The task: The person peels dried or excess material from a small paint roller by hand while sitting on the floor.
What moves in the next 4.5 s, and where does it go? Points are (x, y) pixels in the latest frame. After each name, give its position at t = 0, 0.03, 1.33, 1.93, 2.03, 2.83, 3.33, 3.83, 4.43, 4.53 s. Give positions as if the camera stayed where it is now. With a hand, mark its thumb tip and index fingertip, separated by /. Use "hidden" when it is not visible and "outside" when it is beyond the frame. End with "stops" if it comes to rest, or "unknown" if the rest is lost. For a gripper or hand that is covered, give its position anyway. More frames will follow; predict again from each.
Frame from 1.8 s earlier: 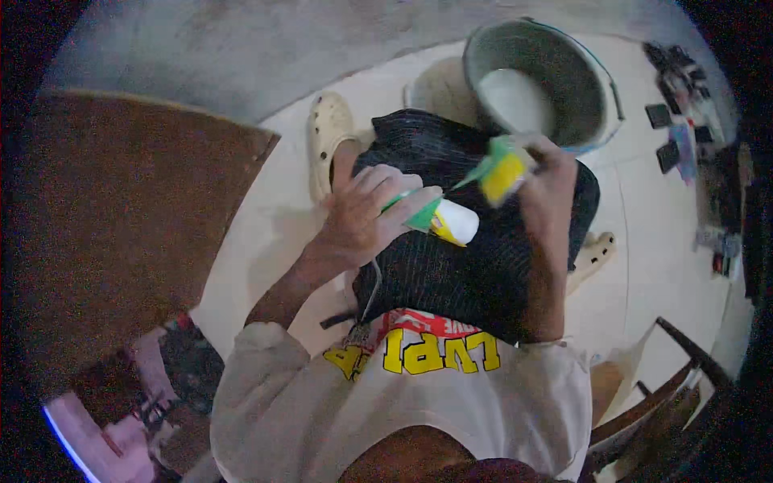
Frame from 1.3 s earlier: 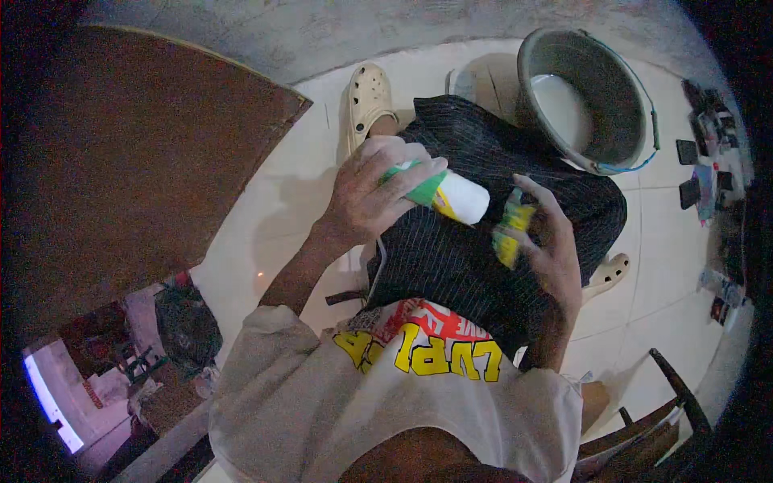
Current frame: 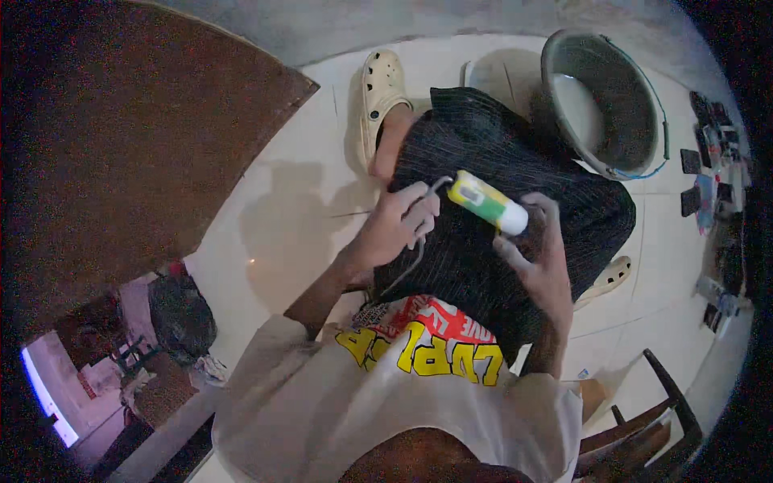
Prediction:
small white paint roller: (487, 203) (488, 202) (475, 224) (453, 195) (449, 179) (474, 170) (473, 170) (472, 177) (475, 185) (475, 186)
yellow wrapper scrap: hidden hidden hidden hidden hidden hidden hidden (484, 190) (483, 203) (483, 208)
left hand: (437, 205)/(435, 204) (439, 209)/(436, 211) (424, 212)/(428, 229) (381, 175)/(393, 199) (376, 162)/(388, 187) (426, 163)/(427, 161) (459, 180)/(462, 136) (465, 189)/(483, 168) (458, 185)/(482, 169) (457, 185)/(481, 169)
right hand: (497, 231)/(519, 197) (498, 237)/(520, 198) (442, 229)/(458, 208) (456, 230)/(468, 194) (463, 216)/(478, 176) (507, 178)/(505, 191) (485, 196)/(507, 174) (493, 203)/(502, 198) (491, 226)/(495, 211) (493, 233)/(495, 216)

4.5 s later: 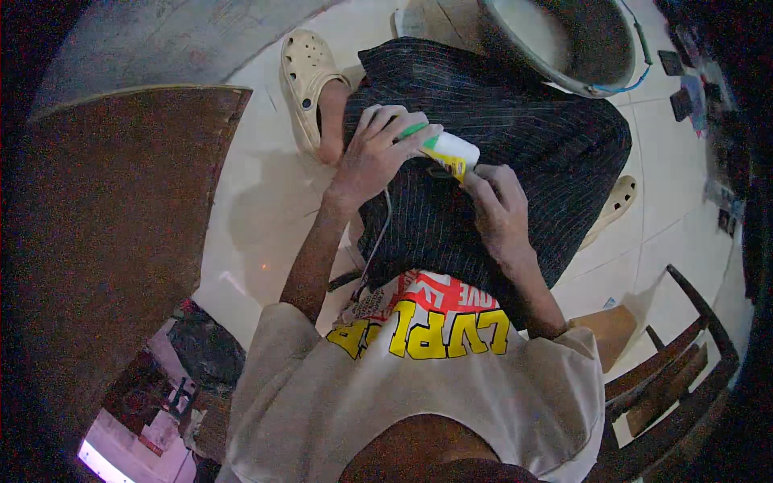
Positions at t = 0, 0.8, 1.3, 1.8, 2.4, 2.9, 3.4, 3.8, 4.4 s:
small white paint roller: (437, 144) (433, 143) (433, 141) (435, 145) (439, 164) (440, 160) (433, 163) (430, 169) (431, 177)
yellow wrapper scrap: (453, 165) (515, 174) hidden hidden hidden hidden hidden (481, 196) (486, 195)
left hand: (418, 148)/(438, 123) (393, 140)/(408, 106) (388, 138)/(399, 107) (413, 146)/(422, 111) (388, 158)/(395, 129) (386, 147)/(385, 134) (376, 151)/(377, 153) (375, 164)/(373, 151) (361, 176)/(367, 161)
right hand: (472, 189)/(468, 171) (539, 178)/(539, 173) (452, 166)/(473, 137) (456, 169)/(473, 146) (467, 191)/(477, 160) (460, 189)/(475, 157) (457, 189)/(467, 159) (456, 192)/(463, 158) (459, 199)/(464, 164)

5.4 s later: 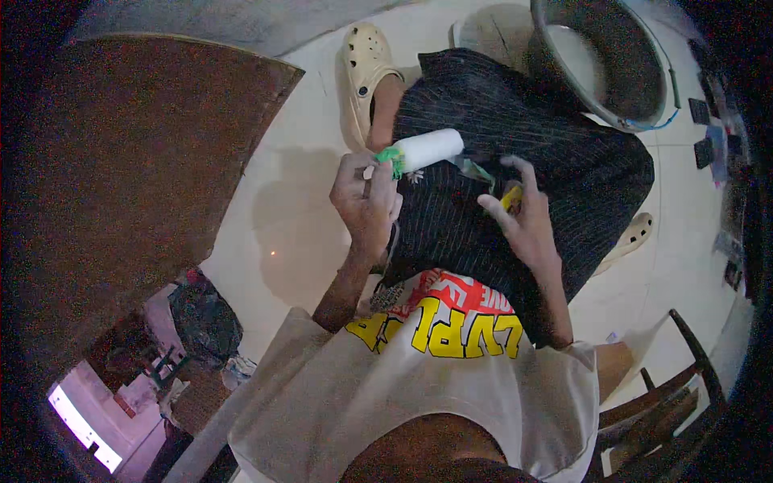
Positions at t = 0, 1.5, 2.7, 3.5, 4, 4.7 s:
small white paint roller: (429, 149) (475, 81) (465, 82) (484, 80) (472, 81) (488, 86)
yellow wrapper scrap: (511, 198) (408, 242) (410, 245) (412, 245) (413, 249) (420, 246)
left hand: (382, 153)/(380, 158) (384, 72)/(398, 72) (385, 96)/(390, 93) (383, 71)/(393, 57) (371, 102)/(379, 84) (398, 92)/(398, 70)
right hand: (478, 197)/(503, 159) (405, 207)/(404, 217) (404, 205)/(408, 226) stops

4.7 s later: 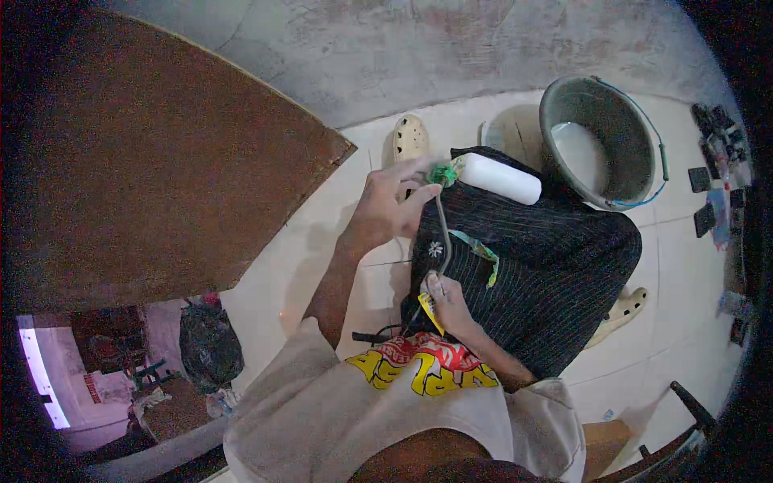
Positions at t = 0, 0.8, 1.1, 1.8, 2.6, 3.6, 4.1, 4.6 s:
small white paint roller: (498, 179) (476, 188) (455, 185) (439, 177) (446, 181) (461, 193) (471, 184) (457, 183)
yellow wrapper scrap: (430, 312) (415, 318) (413, 317) (405, 311) (411, 314) (417, 317) (422, 315) (410, 306)
left hand: (429, 178)/(431, 161) (436, 180)/(432, 160) (412, 170)/(407, 162) (395, 159)/(394, 162) (391, 188)/(398, 186) (393, 197)/(407, 176) (401, 192)/(419, 176) (406, 198)/(410, 188)
right hand: (427, 275)/(425, 290) (413, 299)/(412, 298) (403, 288)/(403, 296) (400, 282)/(400, 289) (414, 281)/(405, 294) (414, 283)/(410, 301) (418, 281)/(412, 295) (414, 277)/(409, 290)

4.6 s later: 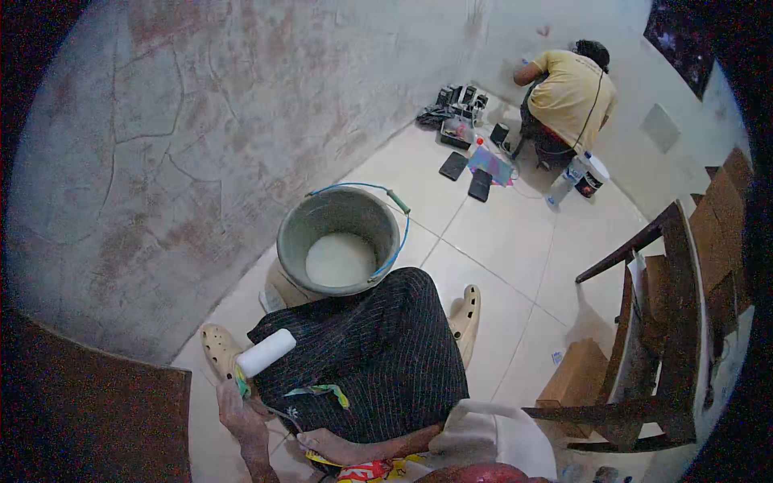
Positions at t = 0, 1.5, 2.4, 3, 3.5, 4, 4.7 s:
small white paint roller: (266, 353) (275, 356) (271, 358) (281, 349) (273, 359) (276, 344) (298, 336)
left hand: (239, 390)/(235, 381) (234, 391)/(229, 380) (241, 399)/(235, 393) (256, 400)/(256, 391) (248, 388)/(234, 369) (239, 372)/(235, 367) (254, 386)/(255, 377)

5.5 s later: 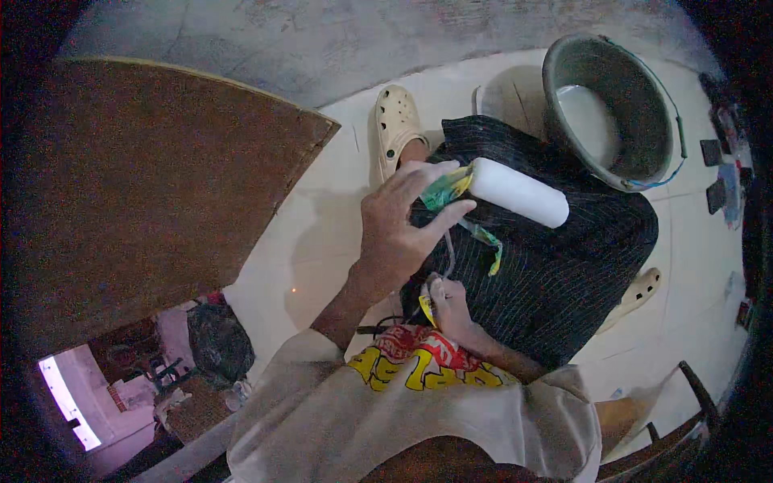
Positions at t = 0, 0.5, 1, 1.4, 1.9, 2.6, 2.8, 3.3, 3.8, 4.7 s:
small white paint roller: (518, 192) (509, 190) (456, 184) (465, 177) (499, 179) (480, 171) (476, 170) (480, 197) (464, 198) (445, 214)
yellow wrapper scrap: (428, 309) (426, 310) (412, 309) (416, 310) (428, 310) (507, 241) (525, 233) (523, 236) (536, 242) (37, 338)
left hand: (466, 200)/(451, 165) (435, 177)/(441, 165) (406, 147)/(407, 143) (411, 154)/(412, 153) (431, 204)/(435, 188) (457, 227)/(461, 230) (463, 234)/(467, 231) (472, 234)/(460, 212) (474, 239)/(464, 214) (427, 228)/(417, 212)
right hand: (428, 279)/(423, 294) (425, 278)/(422, 293) (407, 283)/(405, 290) (414, 282)/(406, 287) (426, 274)/(420, 294) (488, 219)/(496, 190) (498, 212)/(500, 188) (488, 211)/(487, 188) (496, 220)/(498, 209) (62, 383)/(43, 341)

